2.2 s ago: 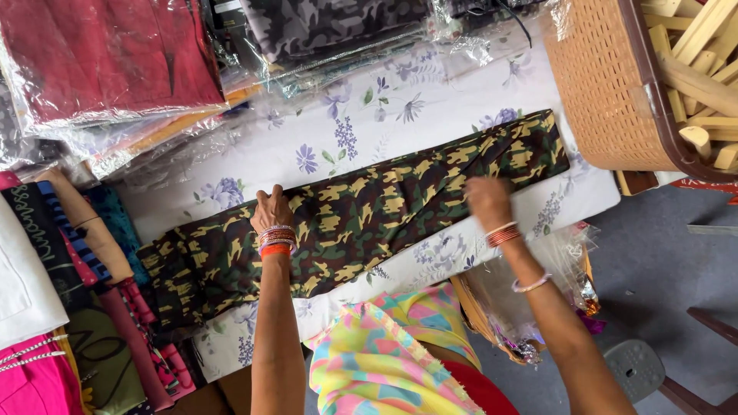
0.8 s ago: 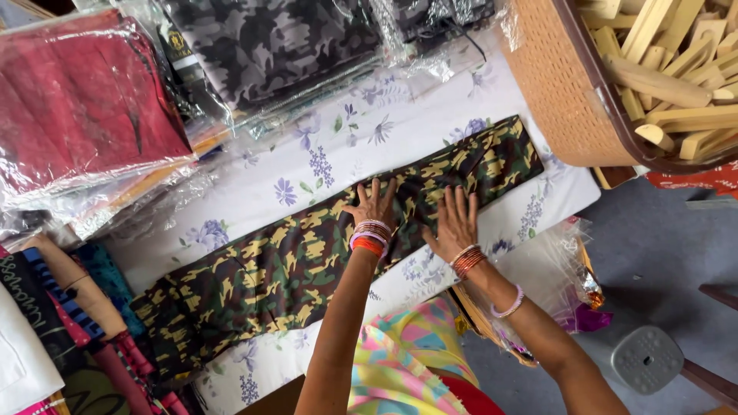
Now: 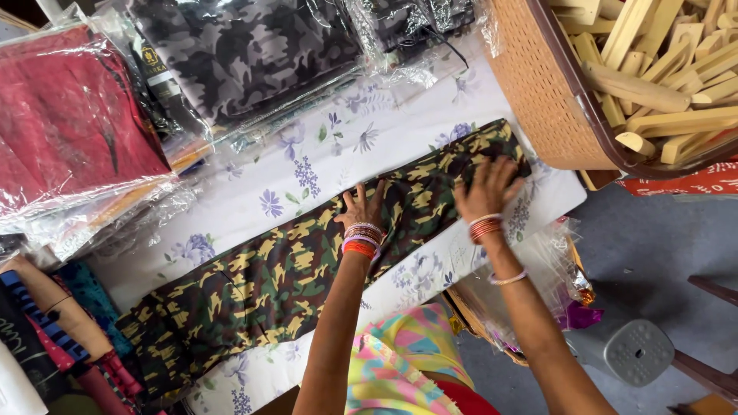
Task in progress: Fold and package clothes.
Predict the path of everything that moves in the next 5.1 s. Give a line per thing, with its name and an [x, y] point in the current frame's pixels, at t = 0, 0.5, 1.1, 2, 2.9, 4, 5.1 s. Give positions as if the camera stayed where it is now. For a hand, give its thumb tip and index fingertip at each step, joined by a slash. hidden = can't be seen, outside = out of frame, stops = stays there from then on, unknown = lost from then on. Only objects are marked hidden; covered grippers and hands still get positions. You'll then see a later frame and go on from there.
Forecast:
green camouflage pants: [329, 252] [329, 252] [329, 252] [329, 252] [340, 249] [337, 247] [347, 236]
left hand: [374, 221]/[382, 180] [373, 218]/[380, 182] [383, 222]/[383, 181] [331, 284]/[308, 262] [175, 366]/[177, 382] [316, 294]/[285, 278] [161, 298]/[166, 287]
right hand: [455, 185]/[485, 158] [448, 160]/[488, 128] [396, 227]/[414, 192] [390, 245]/[403, 209] [388, 273]/[380, 243] [442, 181]/[446, 151] [490, 138]/[484, 120]

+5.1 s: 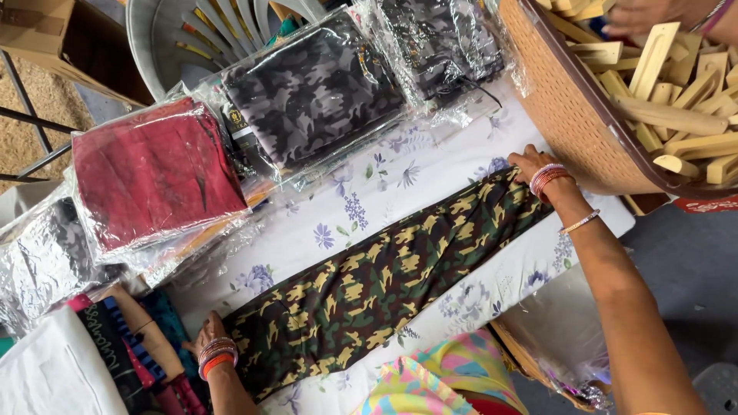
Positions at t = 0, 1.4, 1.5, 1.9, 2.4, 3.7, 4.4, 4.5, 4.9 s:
green camouflage pants: [386, 274] [378, 279] [380, 282] [388, 289] [393, 298] stops
left hand: [214, 335]/[218, 324] outside/[232, 414] outside outside [367, 360]/[360, 339] [348, 340]/[322, 323] [294, 323]/[276, 304] [297, 314]/[285, 297] [296, 309]/[290, 300]
right hand: [520, 178]/[513, 163] [563, 195]/[558, 186] [564, 201]/[563, 192] [583, 220]/[569, 210] [509, 205]/[522, 180] [504, 237]/[529, 210] [533, 228]/[558, 206] stops

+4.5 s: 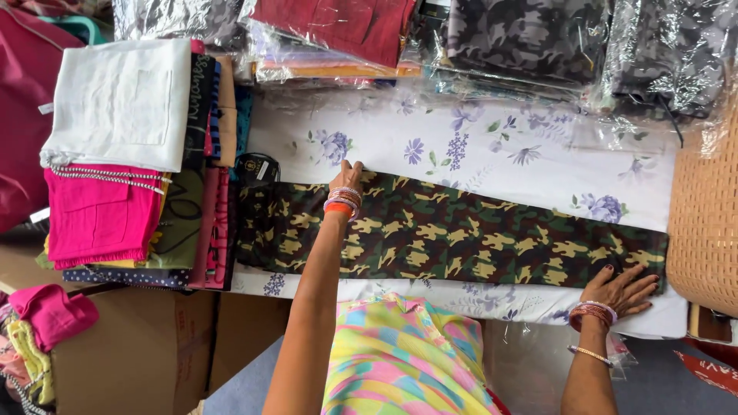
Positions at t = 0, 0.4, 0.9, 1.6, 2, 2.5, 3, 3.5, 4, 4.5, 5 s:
green camouflage pants: [444, 233] [446, 233] [444, 235] [443, 240] [449, 240] [443, 233] [443, 233] [443, 233] [443, 233] [446, 230] [370, 230]
left hand: [357, 187]/[358, 167] [359, 182]/[359, 172] [354, 206]/[363, 197] [360, 210]/[366, 201] [380, 205]/[377, 190] [391, 211]/[378, 179] [407, 209]/[396, 179] [407, 213]/[398, 182] [412, 213]/[401, 180] [407, 216]/[400, 186] [359, 172]/[379, 184]
right hand: [609, 266]/[645, 265] [610, 267]/[646, 265] [603, 261]/[639, 260] [396, 221]/[400, 192] [382, 220]/[386, 190] [414, 207]/[426, 176] [422, 216]/[434, 185] [583, 248]/[620, 236] [644, 266]/[673, 280] [636, 245]/[647, 254] [377, 236]/[382, 220]

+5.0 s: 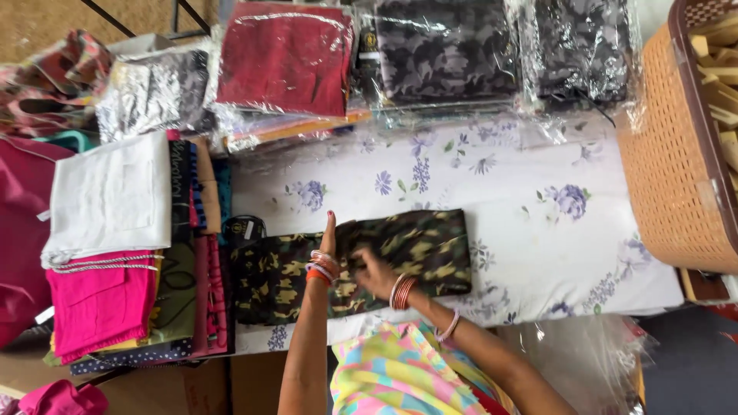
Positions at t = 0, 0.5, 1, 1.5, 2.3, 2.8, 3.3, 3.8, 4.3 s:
green camouflage pants: [355, 265] [347, 264] [346, 266] [392, 262] [397, 261] [395, 264] [391, 260] [392, 261] [404, 261]
left hand: [331, 212]/[354, 220] [355, 242]/[338, 216] [346, 240]/[337, 228] [402, 250]/[387, 219] [375, 263]/[367, 239] [493, 215]/[492, 212] [506, 211]/[498, 206] [501, 209]/[499, 203] [432, 239]/[429, 228]
right hand: [360, 267]/[361, 251] [452, 242]/[469, 227] [440, 261]/[462, 241] [498, 256]/[520, 237] [505, 263]/[532, 243] [515, 284]/[519, 275] [514, 284]/[517, 278] [518, 287]/[519, 281] [531, 288]/[532, 279]

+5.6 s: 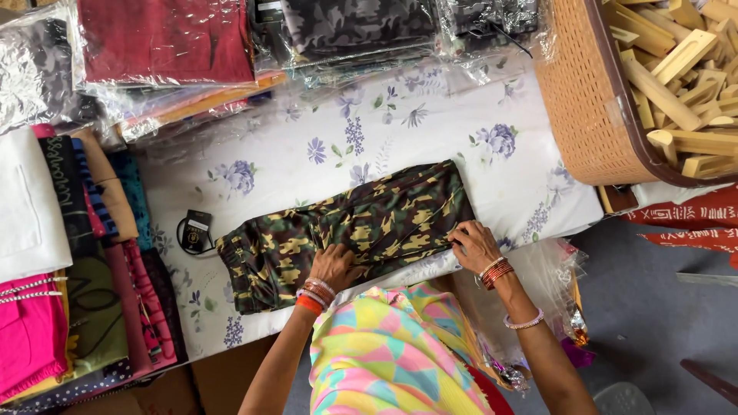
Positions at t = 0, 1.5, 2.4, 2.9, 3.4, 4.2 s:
left hand: [361, 266]/[350, 263] [382, 227]/[379, 199] [346, 223]/[339, 199] [346, 223]/[334, 198] [337, 225]/[328, 203] [354, 231]/[329, 212]
right hand: [455, 244]/[453, 239] [423, 212]/[433, 204] [430, 213]/[448, 178] [418, 217]/[439, 180] [413, 214]/[427, 181] [436, 194]/[457, 178]

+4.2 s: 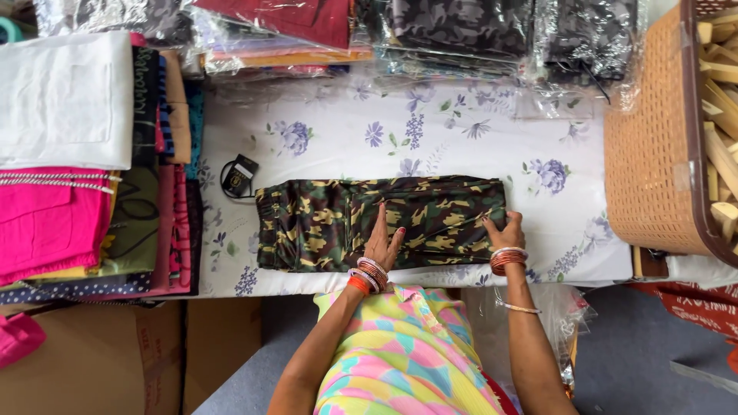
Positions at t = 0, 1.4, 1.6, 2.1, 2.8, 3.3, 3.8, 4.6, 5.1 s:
green camouflage pants: [383, 224] [309, 228] [309, 228] [309, 228] [325, 234] [371, 218] [398, 213] stops
left hand: [402, 229]/[382, 203] [341, 287]/[344, 280] [297, 259]/[297, 248] [283, 217]/[272, 196] [285, 236]/[262, 222] [336, 232]/[312, 217] [385, 236]/[375, 204] [283, 180]/[262, 191] [287, 180]/[281, 180]
right hand: [486, 219]/[511, 210] [278, 239]/[269, 211] [315, 221]/[311, 191] [338, 220]/[347, 186] [368, 241]/[376, 212] [420, 214]/[419, 185] [432, 231]/[444, 202] [430, 238]/[435, 211] [432, 242]/[438, 215]

